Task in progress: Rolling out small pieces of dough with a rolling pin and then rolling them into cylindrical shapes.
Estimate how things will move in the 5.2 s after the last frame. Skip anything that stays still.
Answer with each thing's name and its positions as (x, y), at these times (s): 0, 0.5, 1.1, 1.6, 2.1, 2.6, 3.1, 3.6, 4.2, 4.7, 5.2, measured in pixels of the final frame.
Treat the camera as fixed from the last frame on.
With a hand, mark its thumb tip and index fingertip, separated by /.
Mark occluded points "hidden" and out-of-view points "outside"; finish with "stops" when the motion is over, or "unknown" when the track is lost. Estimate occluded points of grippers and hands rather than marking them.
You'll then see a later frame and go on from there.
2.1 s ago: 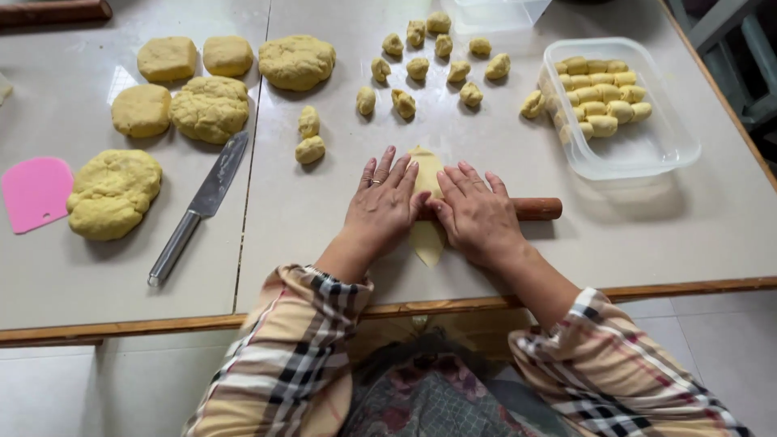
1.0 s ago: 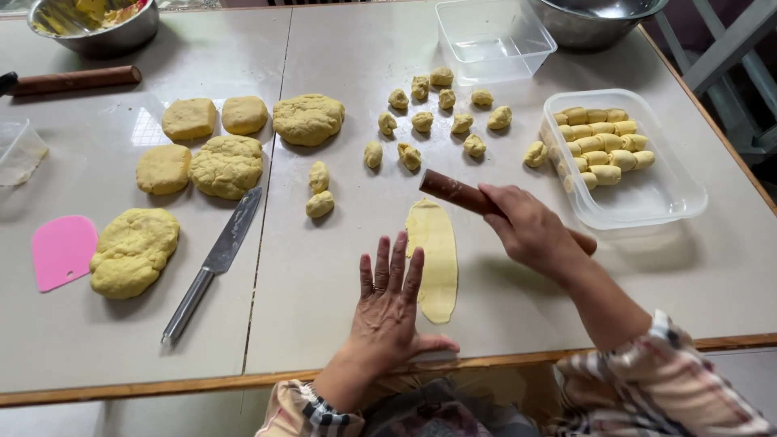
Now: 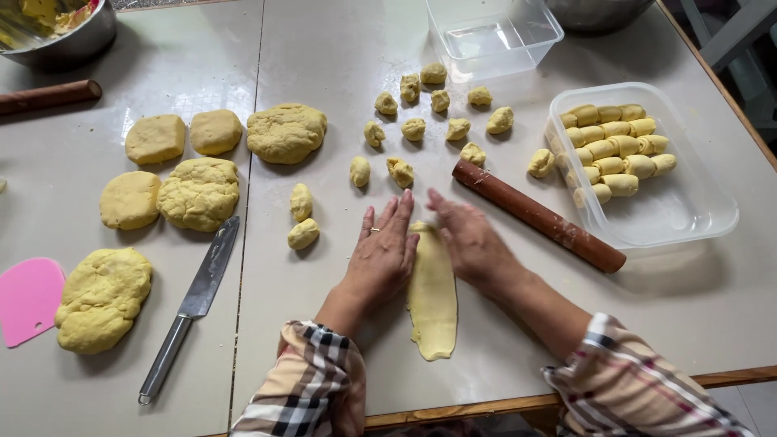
piece of yellow dough: (432, 288) (432, 297) (431, 303) (432, 309) (432, 317) (435, 324) (430, 338) (433, 390) (447, 282) stops
left hand: (419, 238)/(411, 194) (425, 260)/(406, 214) (413, 299)/(402, 243) (417, 291)/(399, 236) (419, 327)/(419, 276) (417, 354)/(419, 298) (425, 351)/(421, 300) (430, 399)/(435, 375) (404, 315)/(409, 290) (427, 330)/(417, 331) (450, 308)/(444, 276)
right hand: (445, 231)/(427, 190) (420, 248)/(409, 208) (445, 280)/(427, 241) (439, 272)/(425, 230) (446, 312)/(425, 266) (471, 331)/(444, 286) (447, 362)/(429, 316) (457, 416)/(437, 387) (495, 258)/(503, 224) (513, 255)/(509, 236) (521, 229)/(514, 194)

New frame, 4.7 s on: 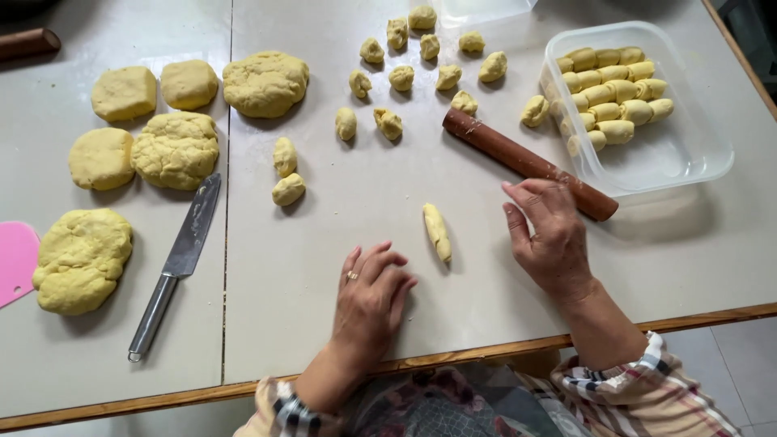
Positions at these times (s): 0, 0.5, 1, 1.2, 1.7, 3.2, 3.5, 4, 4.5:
brown wooden rolling pin: (529, 164) (529, 169) (495, 219) (488, 217) (484, 202) (485, 210) (481, 218) (483, 235) (479, 253)
piece of yellow dough: (437, 233) (437, 233) (436, 232) (435, 232) (433, 233) (430, 221) (429, 219) (428, 220) (427, 225)
left hand: (418, 282)/(408, 283) (441, 256)/(434, 225) (431, 226)/(416, 189) (421, 207)/(405, 177) (405, 189)/(386, 155) (430, 244)/(416, 195) (425, 201)/(409, 174) (433, 220)/(413, 190) (431, 238)/(409, 206)
right hand: (505, 204)/(501, 184) (513, 180)/(507, 142) (474, 237)/(448, 209) (459, 236)/(442, 195) (443, 197)/(432, 158) (462, 230)/(447, 195) (444, 221)/(442, 183) (442, 239)/(436, 197) (446, 253)/(443, 212)

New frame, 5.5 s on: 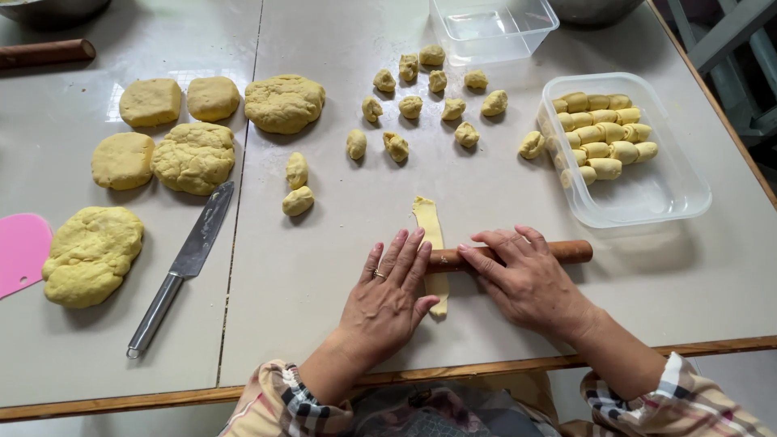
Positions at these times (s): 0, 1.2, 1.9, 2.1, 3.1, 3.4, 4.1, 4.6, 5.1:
brown wooden rolling pin: (498, 256) (488, 213) (471, 191) (476, 206) (475, 196) (479, 188) (495, 184) (494, 191) (491, 212)
left hand: (442, 300)/(428, 244) (411, 187)/(385, 147) (416, 167)/(398, 133) (424, 207)/(412, 171) (431, 206)/(411, 164) (425, 222)/(415, 190) (442, 228)/(428, 182) (438, 212)/(419, 174) (426, 191)/(451, 172)
right hand: (475, 277)/(459, 248) (446, 222)/(442, 201) (440, 181)/(432, 158) (441, 221)/(440, 180) (441, 203)/(448, 190) (447, 172)/(441, 169) (481, 159)/(470, 163) (479, 162)/(470, 173) (468, 186)/(462, 205)

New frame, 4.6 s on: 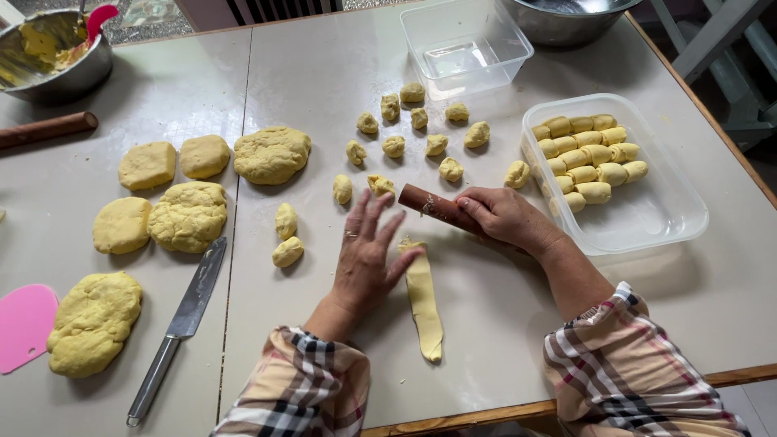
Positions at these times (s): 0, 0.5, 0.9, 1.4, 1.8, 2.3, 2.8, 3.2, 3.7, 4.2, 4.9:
brown wooden rolling pin: (481, 223) (480, 244) (479, 236) (487, 224) (484, 223) (482, 224) (484, 225) (485, 219) (479, 275) (458, 312) (465, 346)
piece of yellow dough: (421, 299) (421, 299) (421, 299) (421, 299) (421, 297) (421, 298) (423, 300) (423, 300) (423, 300) (419, 283) (423, 299)
left hand: (425, 251)/(404, 213) (411, 229)/(433, 212) (423, 254)/(434, 227) (428, 269)/(396, 225) (424, 273)/(413, 232) (419, 251)/(416, 238) (445, 291)/(413, 234) (446, 294)/(415, 235) (379, 285)/(367, 242) (416, 297)/(400, 258) (422, 312)/(405, 267)
right hand: (463, 196)/(456, 206) (454, 220)/(450, 239) (454, 207)/(452, 228) (468, 195)/(470, 219) (469, 192)/(473, 215) (467, 193)/(473, 217) (467, 195)/(472, 220) (462, 191)/(471, 218) (439, 285)/(435, 259) (413, 332)/(406, 288) (425, 339)/(413, 291)

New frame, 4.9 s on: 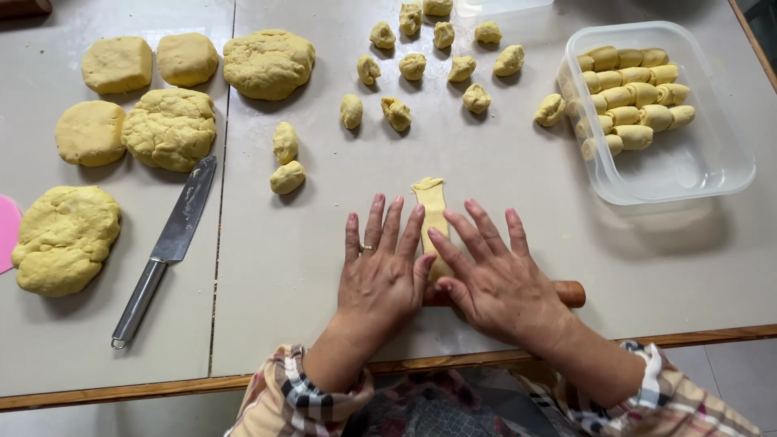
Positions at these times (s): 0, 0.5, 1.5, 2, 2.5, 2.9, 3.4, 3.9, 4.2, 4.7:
brown wooden rolling pin: (481, 293) (480, 291) (467, 235) (462, 213) (458, 192) (459, 184) (450, 165) (503, 153) (506, 146) (506, 146)
left hand: (436, 255)/(421, 207) (431, 251)/(407, 202) (414, 191)/(393, 144) (435, 186)/(420, 137) (421, 161)/(405, 112) (418, 155)/(394, 108) (412, 115)/(380, 67) (395, 170)/(397, 149) (420, 205)/(403, 171) (422, 188)/(410, 158)
right hand: (438, 283)/(428, 232) (443, 283)/(436, 226) (442, 236)/(429, 184) (446, 234)/(431, 202) (431, 186)/(432, 147) (443, 199)/(431, 173) (428, 165)/(428, 142) (488, 120)/(510, 137) (464, 156)/(447, 140) (453, 178)/(435, 129)

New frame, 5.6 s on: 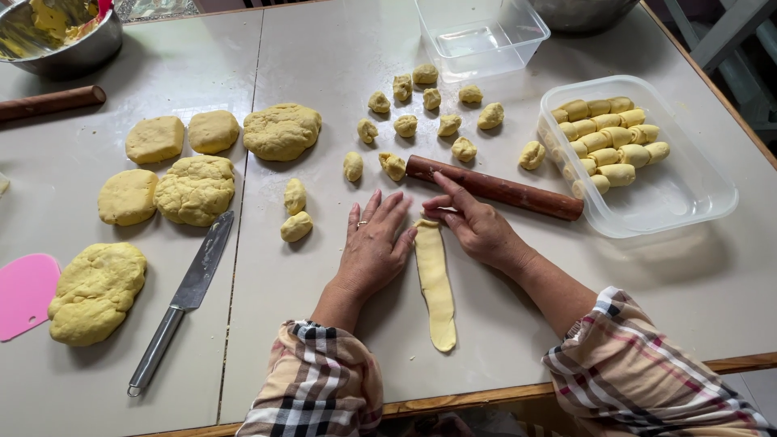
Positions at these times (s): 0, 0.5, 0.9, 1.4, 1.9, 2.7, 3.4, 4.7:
piece of yellow dough: (435, 284) (436, 286) (436, 289) (439, 292) (439, 298) (441, 305) (442, 309) (452, 351)
left hand: (415, 231)/(414, 203) (422, 231)/(419, 212) (425, 242)/(423, 233) (432, 258)/(424, 233) (431, 255)/(429, 251) (430, 282)/(432, 268) (449, 328)/(432, 275) (437, 365)/(442, 322)
right hand: (447, 216)/(432, 172) (435, 227)/(425, 214) (434, 246)/(431, 230) (436, 251)/(436, 242) (435, 267)/(440, 255) (443, 285)/(435, 273) (450, 321)/(441, 282) (467, 374)/(453, 335)

